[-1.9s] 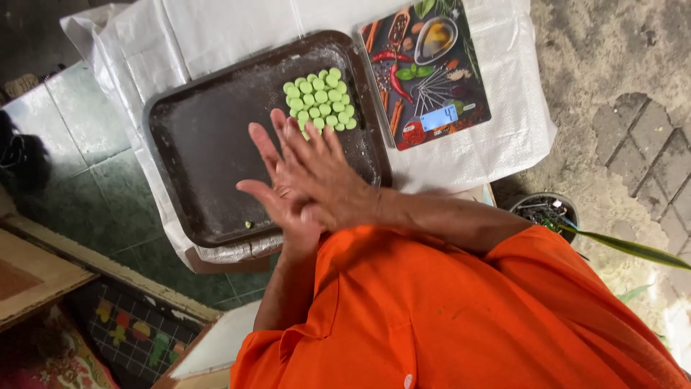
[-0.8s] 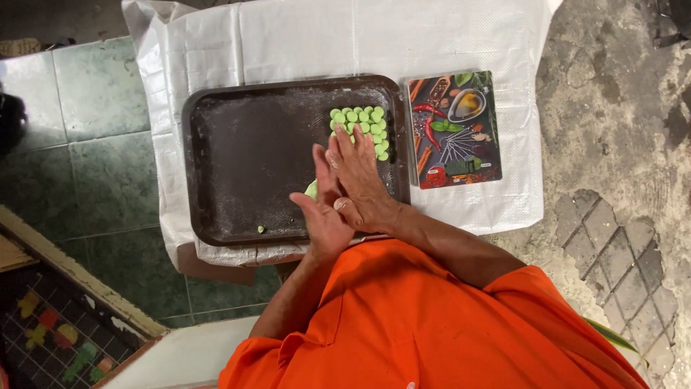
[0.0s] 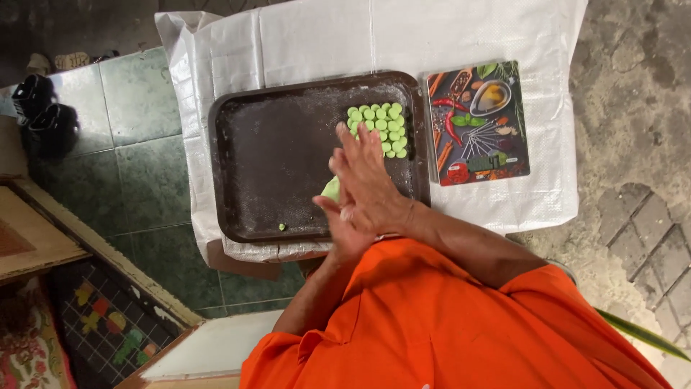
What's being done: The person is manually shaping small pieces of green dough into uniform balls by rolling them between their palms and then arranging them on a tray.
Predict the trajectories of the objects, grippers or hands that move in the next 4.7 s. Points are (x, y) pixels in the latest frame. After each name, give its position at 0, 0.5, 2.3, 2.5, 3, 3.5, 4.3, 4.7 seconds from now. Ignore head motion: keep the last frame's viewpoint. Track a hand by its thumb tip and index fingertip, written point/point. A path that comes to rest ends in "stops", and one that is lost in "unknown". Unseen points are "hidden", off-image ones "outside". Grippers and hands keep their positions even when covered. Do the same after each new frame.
left hand: (291, 202)/(316, 142) (296, 207)/(318, 148) (287, 193)/(312, 140) (312, 190)/(343, 148) (314, 188)/(336, 149) (297, 190)/(325, 136) (318, 194)/(343, 157) (302, 196)/(329, 147)
right hand: (332, 195)/(337, 147) (334, 252)/(318, 197) (326, 221)/(311, 172) (338, 221)/(328, 156) (339, 208)/(330, 151) (337, 204)/(328, 158) (342, 199)/(330, 140) (335, 197)/(326, 143)

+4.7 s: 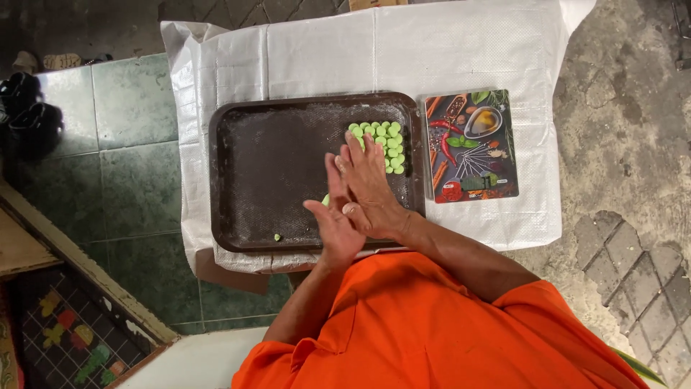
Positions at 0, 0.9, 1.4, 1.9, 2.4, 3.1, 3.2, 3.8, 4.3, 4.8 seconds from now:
small green dough ball: hidden hidden hidden hidden hidden (369, 210) (374, 197) (361, 162) stops
large green dough lump: (326, 201) (326, 201) (326, 201) (326, 201) (326, 201) (326, 201) (326, 201) (326, 201) (326, 201) (348, 212)
left hand: (302, 207)/(330, 160) (296, 220)/(322, 169) (280, 209)/(301, 156) (310, 183)/(341, 146) (334, 172)/(371, 148) (311, 192)/(344, 156) (300, 196)/(326, 157) (300, 195)/(307, 167) (345, 211)/(332, 181) (357, 227)/(350, 196)
right hand: (337, 208)/(330, 156) (342, 225)/(333, 171) (331, 242)/(316, 189) (334, 248)/(318, 194) (343, 219)/(348, 174) (370, 212)/(370, 199) (374, 201)/(372, 188) (362, 163)/(365, 159) (377, 178)/(369, 178) (354, 207)/(354, 197)

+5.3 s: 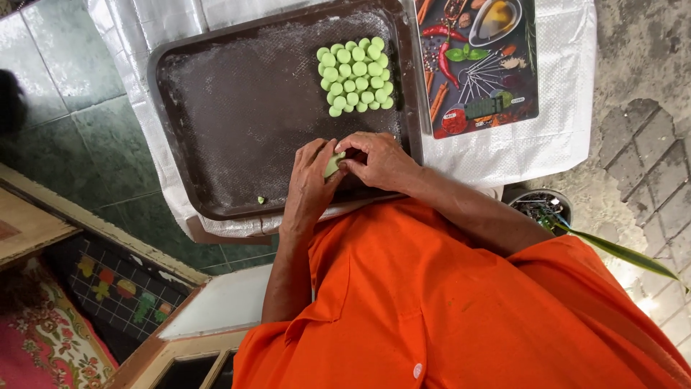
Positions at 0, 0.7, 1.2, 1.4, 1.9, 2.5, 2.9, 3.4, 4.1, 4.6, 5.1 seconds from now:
large green dough lump: (334, 165) (322, 165) (322, 165) (322, 165) (322, 165) (322, 165) (322, 165) (325, 165) (328, 165) (312, 177) (312, 177)
small green dough piece: hidden (429, 93) (454, 55) (454, 55) (454, 55) (395, 142) (377, 161) (353, 158) (345, 162) (362, 162) (349, 164)
left hand: (346, 171)/(334, 144) (343, 168)/(323, 134) (304, 164)/(295, 131) (300, 164)/(293, 130) (310, 163)/(307, 131) (399, 153)/(392, 121) (376, 162)/(374, 153) (356, 164)/(351, 155) (341, 174)/(332, 153) (370, 176)/(356, 144) (353, 160)/(356, 179)
right hand: (343, 161)/(336, 151) (425, 100)/(432, 91) (522, 36)/(512, 33) (537, 38)/(527, 31) (479, 45)/(483, 35) (399, 127)/(398, 122) (374, 169)/(377, 158) (353, 161)/(351, 157) (350, 165)/(346, 157) (364, 150)/(364, 148) (354, 169)/(352, 166)

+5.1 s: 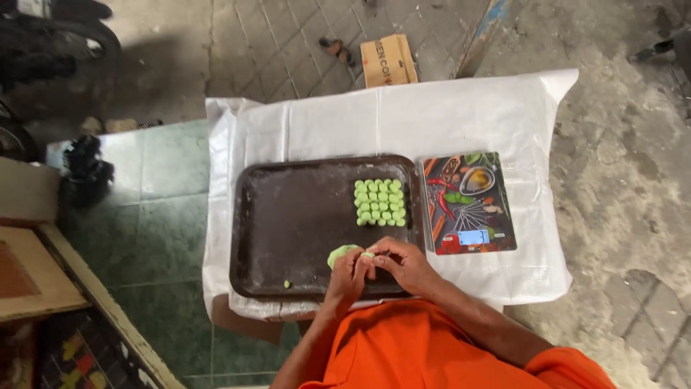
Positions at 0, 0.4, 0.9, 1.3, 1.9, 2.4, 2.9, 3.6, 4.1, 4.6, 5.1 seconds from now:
small green dough piece: (368, 255) (378, 256) (378, 251) (378, 247) (378, 242) (371, 243) (368, 244) (367, 259) (368, 261) (367, 255) (376, 260)
left hand: (371, 254)/(371, 272) (375, 253)/(381, 270) (377, 252)/(387, 248) (372, 248)/(371, 226) (377, 243)/(380, 236) (367, 241)/(376, 248) (365, 241)/(371, 245) (358, 249)/(370, 262) (361, 249)/(367, 270) (363, 258)/(370, 263) (368, 253)/(373, 262)
right hand: (372, 257)/(371, 255) (381, 255)/(375, 243) (377, 248)/(369, 237) (373, 245)/(369, 245) (379, 241)/(370, 240) (371, 242)/(375, 249) (365, 250)/(366, 253) (365, 267)/(361, 253) (370, 265)/(362, 256) (370, 257)/(367, 260) (367, 269)/(375, 255)

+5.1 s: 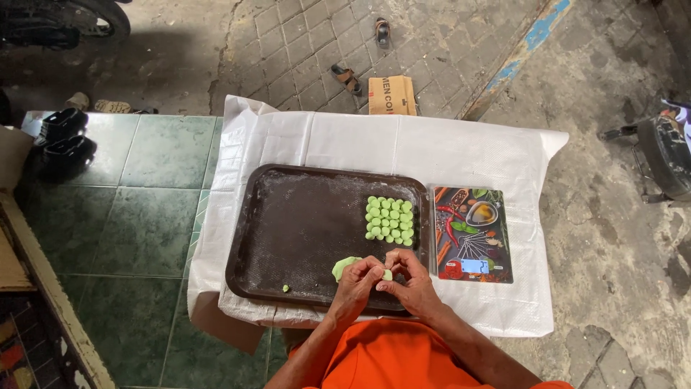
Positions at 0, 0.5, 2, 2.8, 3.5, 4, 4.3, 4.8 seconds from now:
left hand: (381, 266)/(385, 276) (382, 264)/(386, 280) (378, 270)/(389, 267) (386, 279)/(391, 274) (390, 270)/(391, 260) (387, 270)/(384, 258) (389, 268)/(394, 269) (388, 272)/(398, 270)
right hand: (378, 282)/(386, 269) (386, 281)/(383, 263) (382, 278)/(381, 282) (392, 279)/(387, 260) (394, 268)/(386, 265) (398, 268)/(385, 265) (391, 276)/(391, 270) (391, 272)/(396, 271)

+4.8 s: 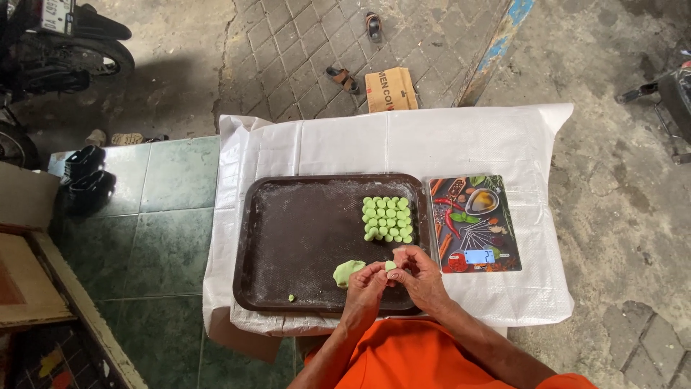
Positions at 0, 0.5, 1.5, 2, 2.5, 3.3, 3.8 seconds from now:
left hand: (386, 271)/(397, 267) (380, 268)/(390, 272) (390, 268)/(395, 253) (387, 265)/(385, 257) (388, 270)/(389, 258) (380, 266)/(385, 263) (381, 260)/(385, 263)
right hand: (389, 270)/(395, 269) (385, 275)/(388, 269) (397, 263)/(399, 253) (393, 263)/(390, 258) (395, 262)/(394, 253) (384, 266)/(387, 264) (385, 264)/(386, 263)

